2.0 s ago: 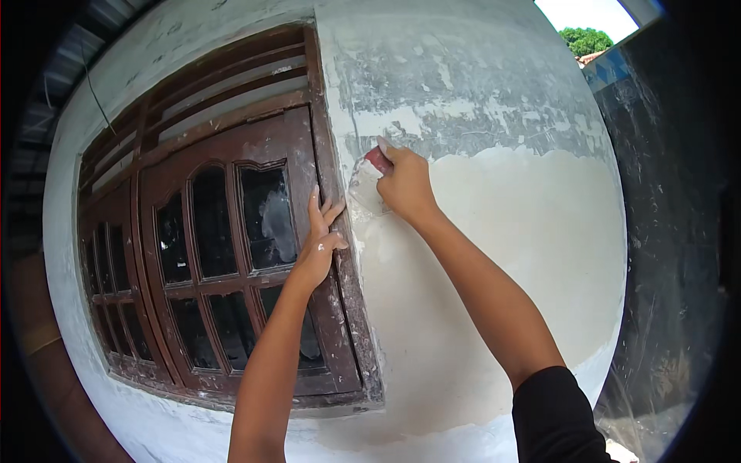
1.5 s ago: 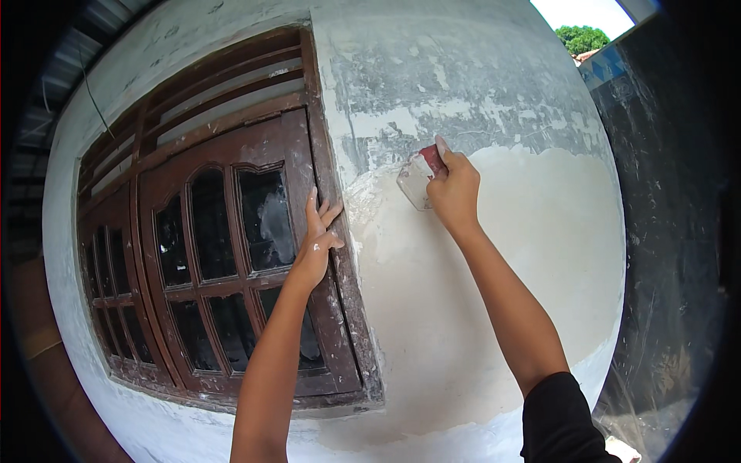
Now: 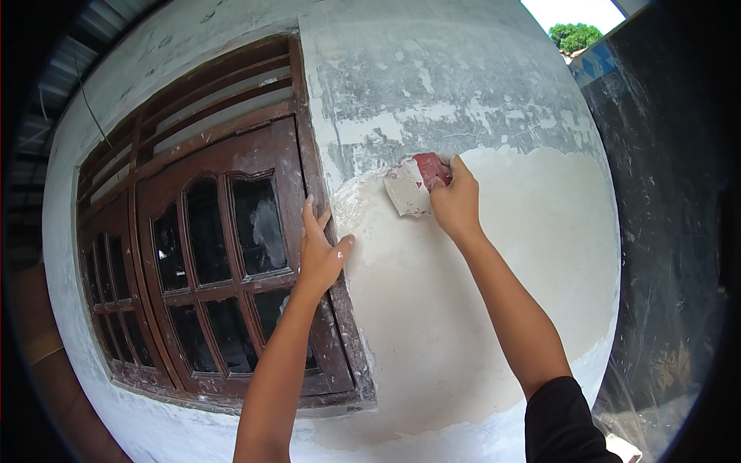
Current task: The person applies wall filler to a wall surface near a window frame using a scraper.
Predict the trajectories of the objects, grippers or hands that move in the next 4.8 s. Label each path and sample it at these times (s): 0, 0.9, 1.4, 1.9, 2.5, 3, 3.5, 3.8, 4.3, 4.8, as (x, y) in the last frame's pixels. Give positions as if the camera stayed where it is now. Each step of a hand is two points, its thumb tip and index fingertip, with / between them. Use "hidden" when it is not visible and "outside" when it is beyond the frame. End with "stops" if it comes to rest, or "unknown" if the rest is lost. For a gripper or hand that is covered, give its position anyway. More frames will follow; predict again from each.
red-handled putty scraper: (415, 183) (402, 195) (395, 163) (367, 185) (404, 163) (402, 171) (399, 174) (412, 169) (362, 186) (415, 170)
right hand: (439, 181)/(437, 158) (411, 229)/(397, 203) (418, 162)/(409, 122) (398, 174)/(385, 138) (427, 162)/(427, 127) (421, 170)/(419, 135) (425, 172)/(426, 139) (426, 171)/(430, 138) (391, 178)/(387, 145) (425, 171)/(427, 138)

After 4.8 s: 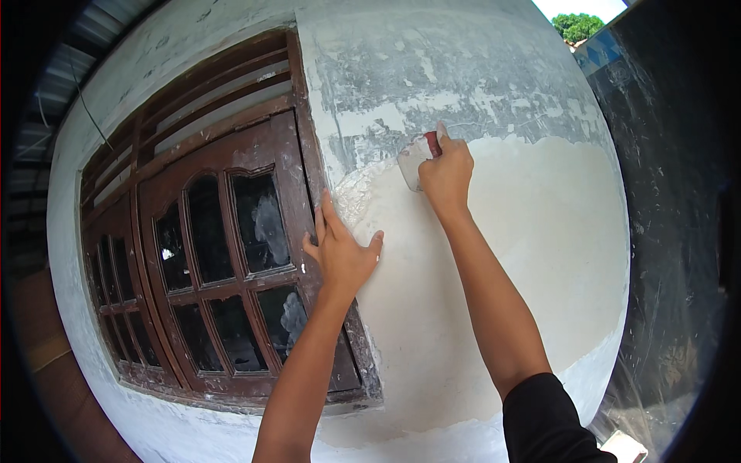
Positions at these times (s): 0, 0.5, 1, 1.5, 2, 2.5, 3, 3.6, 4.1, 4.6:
red-handled putty scraper: (418, 161) (372, 196) (410, 159) (362, 213) (405, 186) (362, 183) (358, 177) (451, 201) (538, 262) (606, 320)
right hand: (428, 162)/(429, 128) (407, 176)/(387, 142) (428, 162)/(410, 126) (389, 200)/(369, 170) (419, 188)/(406, 156) (394, 174)/(381, 140) (390, 170)/(380, 136) (478, 205)/(476, 170) (560, 264)/(561, 233) (623, 318)/(624, 292)

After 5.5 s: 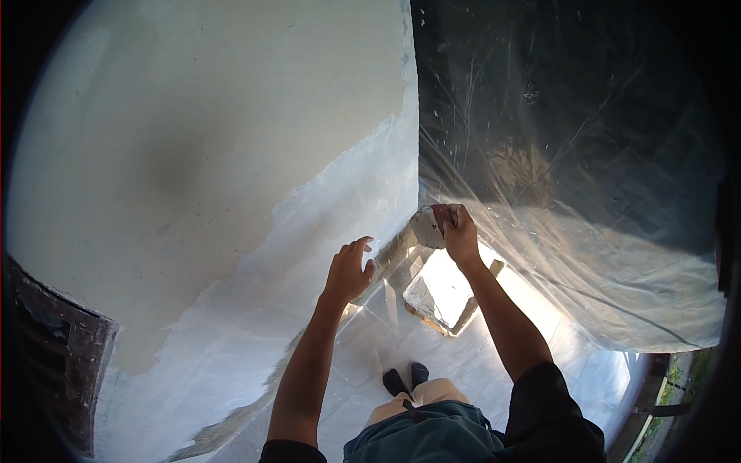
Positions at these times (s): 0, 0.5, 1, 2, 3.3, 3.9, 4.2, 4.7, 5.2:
red-handled putty scraper: (432, 226) (449, 264) (472, 283) (466, 284) (456, 293) (434, 296) (407, 269) (324, 208) (223, 146)
left hand: (369, 264)/(370, 241) (405, 292)/(400, 271) (434, 315)/(423, 299) (434, 332)/(415, 330) (434, 330)/(420, 331) (408, 326)/(400, 316) (380, 300)/(372, 285) (283, 267)/(280, 244) (149, 239)/(138, 209)
right hand: (447, 223)/(447, 211) (459, 261)/(455, 252) (480, 279)/(476, 272) (473, 281)/(472, 277) (464, 287)/(460, 279) (443, 291)/(438, 287) (419, 267)/(412, 260) (338, 212)/(329, 198) (241, 152)/(226, 129)

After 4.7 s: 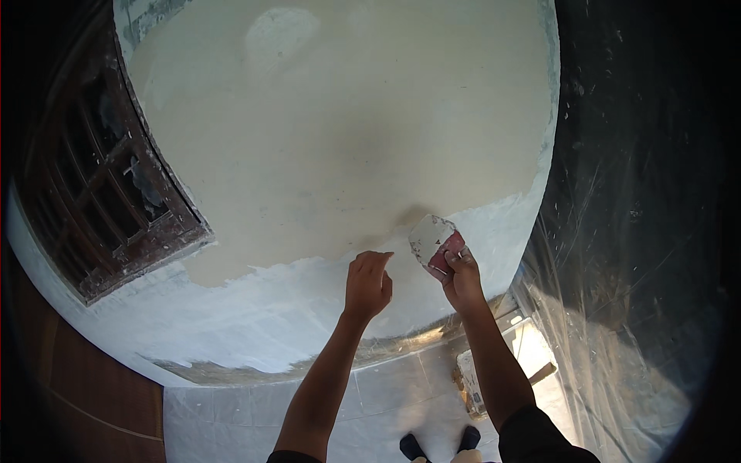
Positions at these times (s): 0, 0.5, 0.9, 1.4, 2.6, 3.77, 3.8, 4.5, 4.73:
red-handled putty scraper: (437, 245) (389, 160) (347, 93) (271, 51) (192, 18) outside outside outside outside
left hand: (382, 275)/(390, 255) (294, 194)/(299, 168) (225, 135)/(220, 104) (198, 103)/(179, 71) (195, 97)/(183, 59) (204, 100)/(187, 60) stops
right hand: (446, 253)/(444, 240) (401, 171)/(395, 149) (362, 105)/(353, 82) (280, 58)/(278, 41) (212, 26)/outside outside outside outside outside

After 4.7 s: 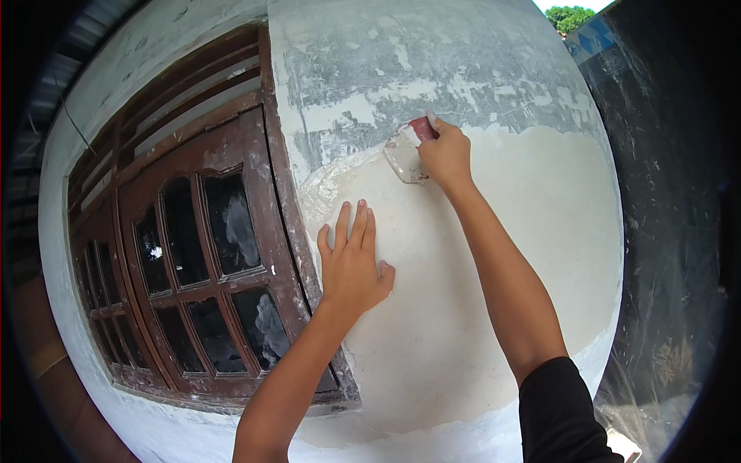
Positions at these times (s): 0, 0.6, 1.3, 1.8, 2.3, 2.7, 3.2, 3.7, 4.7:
red-handled putty scraper: (409, 150) (414, 146) (407, 166) (421, 167) (430, 149) (412, 163) (403, 181) (427, 168) (435, 141)
right hand: (425, 146)/(422, 114) (438, 142)/(437, 119) (419, 194)/(404, 168) (450, 187)/(429, 149) (441, 157)/(436, 151) (419, 175)/(413, 174) (415, 187)/(408, 186) (440, 174)/(449, 162) (446, 139)/(454, 124)

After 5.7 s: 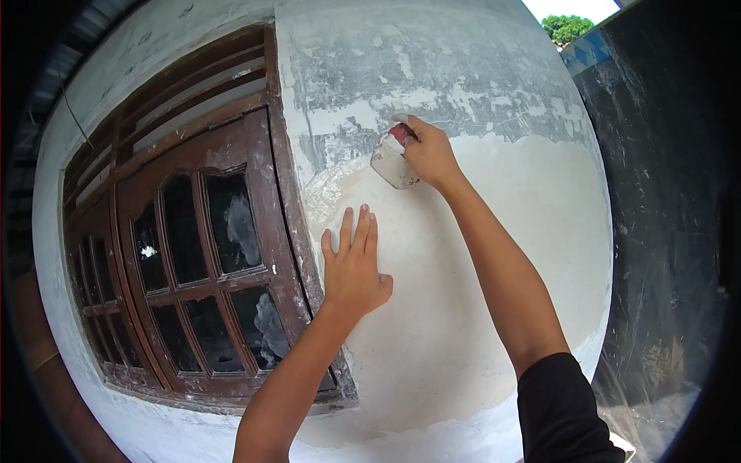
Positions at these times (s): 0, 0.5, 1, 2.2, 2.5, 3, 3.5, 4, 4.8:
red-handled putty scraper: (395, 156) (412, 145) (421, 147) (380, 162) (362, 159) (350, 159) (321, 169) (323, 177) (437, 156)
right hand: (415, 133)/(404, 115) (425, 135)/(420, 113) (432, 135)/(434, 122) (405, 142)/(404, 130) (387, 143)/(385, 120) (382, 138)/(378, 115) (351, 144)/(343, 121) (346, 154)/(333, 134) (455, 143)/(456, 122)

